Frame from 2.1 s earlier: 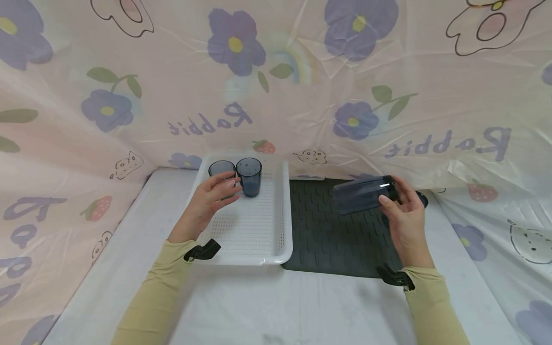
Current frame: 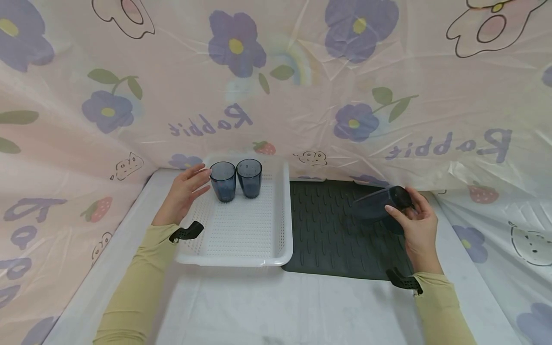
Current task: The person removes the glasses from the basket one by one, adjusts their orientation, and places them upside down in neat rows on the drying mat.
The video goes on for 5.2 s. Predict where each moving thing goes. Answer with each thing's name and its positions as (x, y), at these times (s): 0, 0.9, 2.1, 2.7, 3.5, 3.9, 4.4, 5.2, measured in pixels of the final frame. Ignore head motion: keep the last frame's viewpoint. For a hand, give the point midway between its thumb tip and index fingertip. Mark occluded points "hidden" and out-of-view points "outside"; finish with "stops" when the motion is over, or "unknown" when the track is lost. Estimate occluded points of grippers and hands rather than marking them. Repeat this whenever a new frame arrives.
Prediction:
translucent blue glass: (223, 181) (223, 181) (225, 181) (225, 181) (225, 181) (225, 181) (226, 184) (227, 197)
left hand: (207, 168) (211, 165) (220, 167) (221, 171) (222, 171) (224, 172) (225, 175) (224, 187)
right hand: (401, 199) (396, 200) (390, 202) stops

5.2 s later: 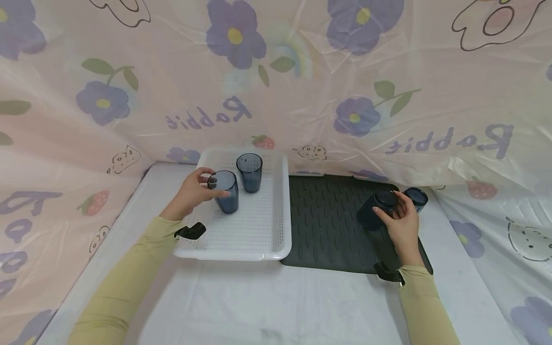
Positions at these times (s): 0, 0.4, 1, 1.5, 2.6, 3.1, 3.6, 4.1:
translucent blue glass: (226, 192) (225, 195) (225, 195) (227, 189) (242, 186) (250, 186) (258, 183) (263, 182)
left hand: (222, 182) (220, 187) (218, 185) (218, 181) (227, 178) (231, 179) (235, 178) (239, 179)

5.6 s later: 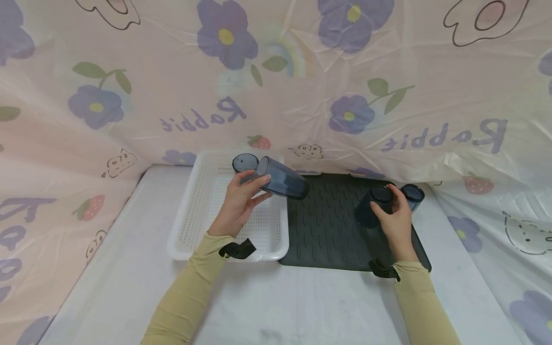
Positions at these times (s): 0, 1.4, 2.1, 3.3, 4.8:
translucent blue glass: (282, 179) (295, 180) (305, 183) (311, 188) (338, 190)
left hand: (261, 175) (275, 174) (284, 177) (286, 179) (234, 173)
right hand: (386, 194) (369, 181) (347, 187) (333, 190) (364, 188)

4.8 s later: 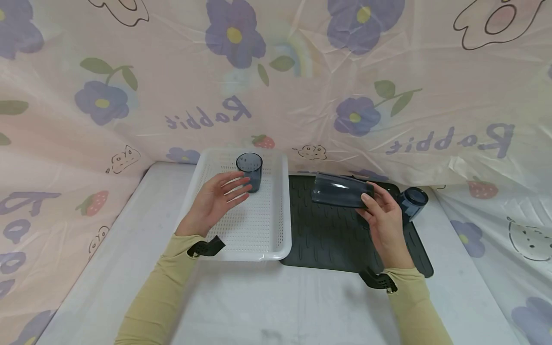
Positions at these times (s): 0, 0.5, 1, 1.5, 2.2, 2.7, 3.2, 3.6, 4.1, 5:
translucent blue glass: (342, 192) (348, 196) (352, 201) (355, 204) (355, 207) (353, 208) (349, 209) stops
left hand: (239, 172) (233, 172) (225, 167) (224, 163) (227, 160) (228, 159) (229, 155) (229, 152) (235, 152) (248, 154)
right hand: (369, 189) (375, 192) (377, 194) (376, 195) (372, 198) (366, 198) (361, 199) (358, 199) stops

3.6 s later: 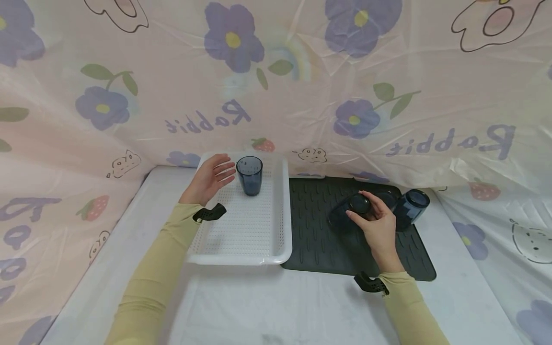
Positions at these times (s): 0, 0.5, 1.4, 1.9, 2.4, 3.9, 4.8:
translucent blue glass: (250, 175) (250, 175) (250, 175) (251, 175) (251, 176) (254, 189) (251, 199)
left hand: (228, 155) (235, 155) (248, 157) (248, 156) (249, 165) (253, 181) (251, 191)

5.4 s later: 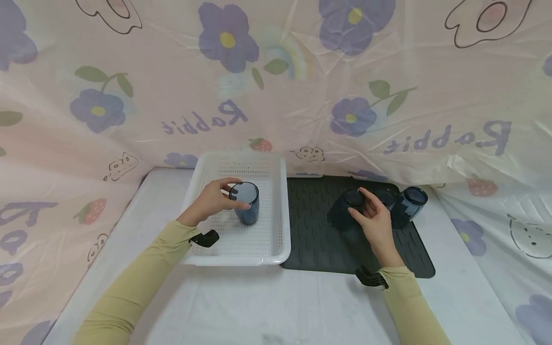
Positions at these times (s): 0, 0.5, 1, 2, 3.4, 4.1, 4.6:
translucent blue glass: (246, 203) (244, 200) (241, 185) (241, 173) (267, 174) (281, 178) (289, 183)
left hand: (248, 194) (244, 190) (236, 175) (228, 165) (245, 166) (260, 169) (268, 174)
right hand: (358, 198) (360, 198) (361, 198) (361, 199) (376, 191) (364, 189) (348, 193)

